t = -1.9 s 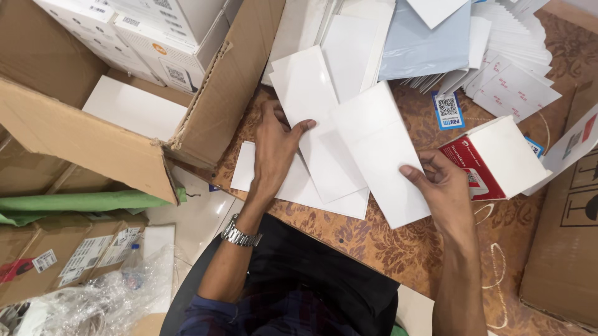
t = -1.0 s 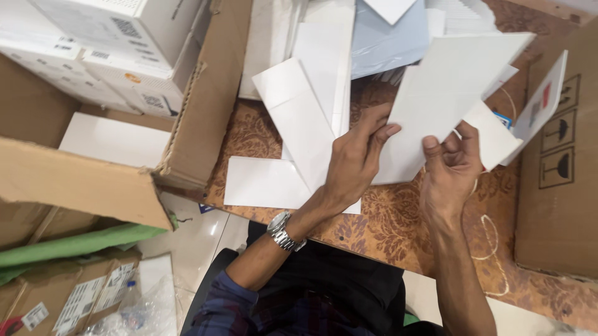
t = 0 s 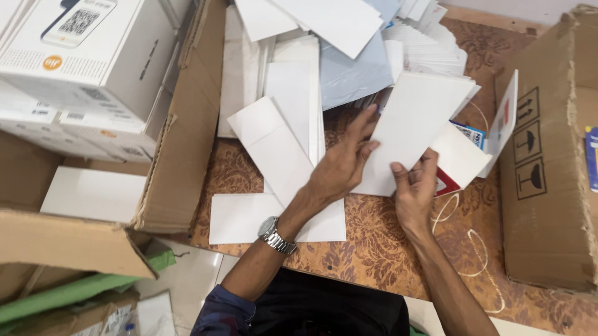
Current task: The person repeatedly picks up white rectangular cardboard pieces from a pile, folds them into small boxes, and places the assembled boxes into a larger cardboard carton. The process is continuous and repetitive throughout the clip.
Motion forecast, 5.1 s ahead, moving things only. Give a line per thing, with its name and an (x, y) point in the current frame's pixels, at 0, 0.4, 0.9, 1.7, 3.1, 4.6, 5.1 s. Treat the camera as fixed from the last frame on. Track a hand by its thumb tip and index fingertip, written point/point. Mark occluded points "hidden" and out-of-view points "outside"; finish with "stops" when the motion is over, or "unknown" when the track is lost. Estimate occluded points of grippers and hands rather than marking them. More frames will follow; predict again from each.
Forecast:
stack of white cardboard pieces: (413, 131) (397, 139) (380, 146) (395, 118) (400, 134) (418, 122) (415, 142)
white cardboard piece: (273, 152) (273, 152) (298, 196) (351, 129) hidden hidden hidden
left hand: (370, 142)/(366, 106) (257, 151)/(236, 138) (277, 169)/(247, 162) (346, 105)/(350, 86) (366, 138)/(367, 131) (265, 236)/(252, 198) (263, 234)/(249, 198)
right hand: (396, 162)/(412, 147) (391, 166)/(406, 146) (379, 172)/(388, 154) (388, 151)/(401, 130) (378, 155)/(384, 143) (391, 161)/(396, 141) (397, 186)/(391, 162)

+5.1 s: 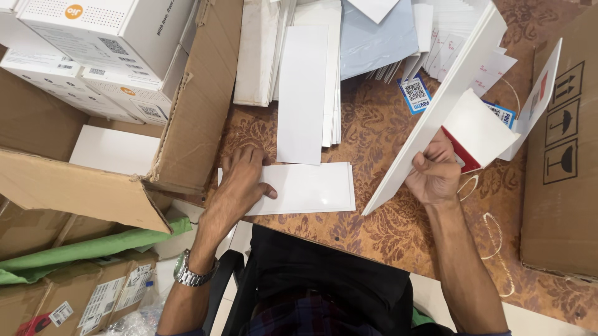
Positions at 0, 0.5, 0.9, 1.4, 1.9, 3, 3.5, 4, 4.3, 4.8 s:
stack of white cardboard pieces: (441, 107) (453, 105) (355, 147) (442, 123) (446, 107) (413, 105) (261, 54) (102, 92) (129, 135) (149, 155)
white cardboard piece: (288, 189) (286, 189) (287, 170) (353, 116) hidden hidden hidden hidden hidden hidden
left hand: (276, 197)/(264, 161) (276, 190)/(267, 162) (282, 154)/(305, 143) (284, 104)/(266, 69) (410, 121)/(398, 84) (397, 113)/(398, 99) (108, 123)/(44, 94) unknown
right hand: (416, 155)/(412, 128) (409, 151)/(409, 128) (386, 165)/(390, 144) (427, 160)/(430, 139) (426, 145)/(442, 114) (420, 144)/(434, 121) (283, 100)/(284, 70) (88, 78)/(86, 67) (124, 117)/(143, 113) (160, 135)/(170, 134)

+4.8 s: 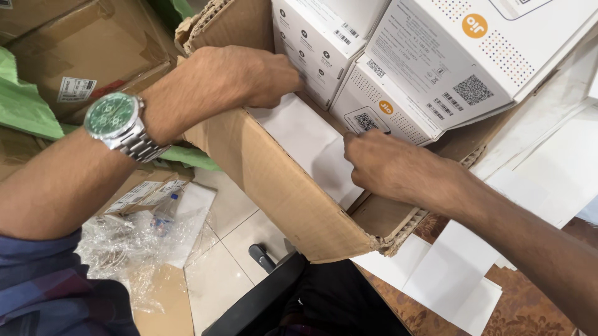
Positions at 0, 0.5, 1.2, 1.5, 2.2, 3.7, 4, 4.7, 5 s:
stack of white cardboard pieces: (308, 149) (309, 142) (274, 121) stops
bluish-white cardboard piece: (460, 257) (460, 257) (460, 257) (460, 257) outside outside outside outside outside
thin stack of white cardboard pieces: (406, 266) (406, 266) (406, 266) (406, 266) (409, 284) outside outside hidden hidden
left hand: (267, 92)/(282, 96) (268, 95)/(289, 96) (355, 230)/(415, 240) (417, 283)/(429, 252) (392, 302)/(408, 253) (597, 322)/(583, 290) (585, 309)/(568, 299) outside (555, 312)/(574, 308)
right hand: (365, 167)/(369, 167) (364, 168)/(351, 138) (446, 290)/(503, 261) (435, 289)/(505, 277) outside outside outside outside/(583, 331) (547, 329)/(580, 324)

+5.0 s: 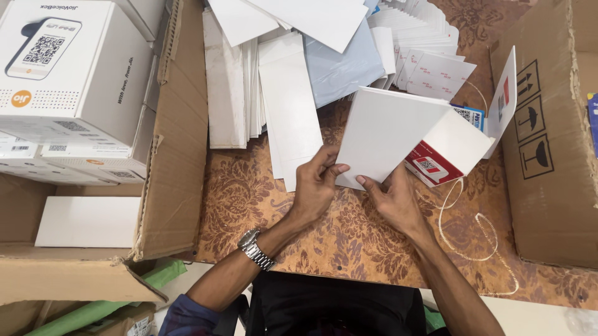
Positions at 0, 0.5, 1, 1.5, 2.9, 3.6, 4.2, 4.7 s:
bluish-white cardboard piece: (388, 135) (340, 159) (338, 186) (365, 129) (409, 149) (397, 154) (355, 199) (364, 203)
left hand: (344, 165)/(352, 152) (302, 144)/(286, 118) (350, 191)/(346, 172) (332, 157)/(324, 147) (372, 169)/(381, 142) (372, 171)/(374, 143) (268, 126)/(286, 96) (309, 192)/(319, 142)
right hand: (361, 177)/(375, 154) (391, 177)/(385, 156) (383, 189)/(370, 171) (391, 163)/(401, 138) (402, 165)/(414, 149) (399, 172)/(409, 152) (389, 216)/(360, 187) (391, 218)/(376, 195)

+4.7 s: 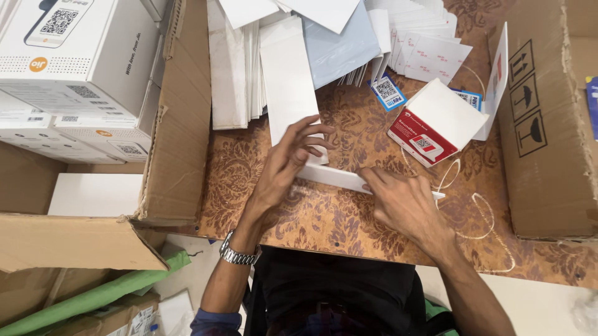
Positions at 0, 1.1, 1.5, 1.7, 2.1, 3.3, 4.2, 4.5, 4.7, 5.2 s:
bluish-white cardboard piece: (360, 183) outside outside (48, 198) (67, 204) (56, 206) (60, 203) stops
stack of cream-white cardboard pieces: (290, 86) (290, 86) (290, 86) (290, 86) (290, 86) (290, 86) (290, 86) (290, 86) (290, 86) (273, 111)
left hand: (301, 150)/(314, 113) outside outside outside outside/(28, 168) (0, 189)/(42, 170) outside/(24, 168) outside (67, 184)/(99, 176) (258, 136)/(240, 112)
right hand: (384, 194)/(370, 171) (20, 143)/outside (26, 165)/outside (85, 168)/(58, 165) (119, 179)/(138, 178) (139, 204)/(141, 197) (64, 172)/(61, 170) (210, 151)/(189, 143) (297, 131)/(293, 104) (298, 156)/(305, 131)

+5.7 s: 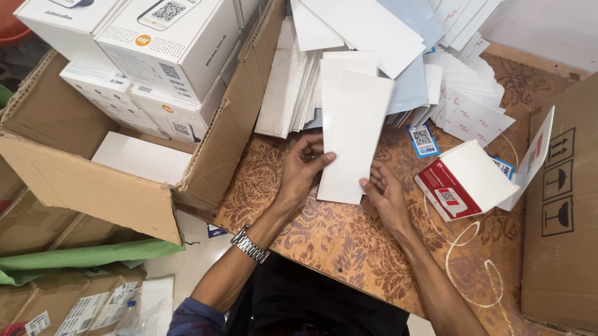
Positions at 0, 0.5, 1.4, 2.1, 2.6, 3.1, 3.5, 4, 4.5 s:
stack of cream-white cardboard pieces: (353, 133) (405, 126) (403, 130) (444, 151) (428, 174) (422, 176) (455, 169) (439, 153) (431, 159)
pair of white cardboard pieces: hidden hidden (362, 108) (350, 130) stops
left hand: (333, 157)/(329, 142) (371, 139)/(372, 130) (353, 131)/(355, 130) (386, 189)/(387, 144) (381, 184)/(393, 160) (376, 158)/(361, 105) (382, 179)/(394, 178) (407, 162)/(414, 139) (398, 166)/(393, 162)
right hand: (359, 178)/(362, 161) (387, 166)/(394, 157) (394, 163)/(398, 158) (413, 178)/(429, 168) (393, 198)/(405, 187) (491, 216)/(472, 180) (484, 158)/(511, 132) (430, 168)/(448, 150) (432, 173)/(448, 166)

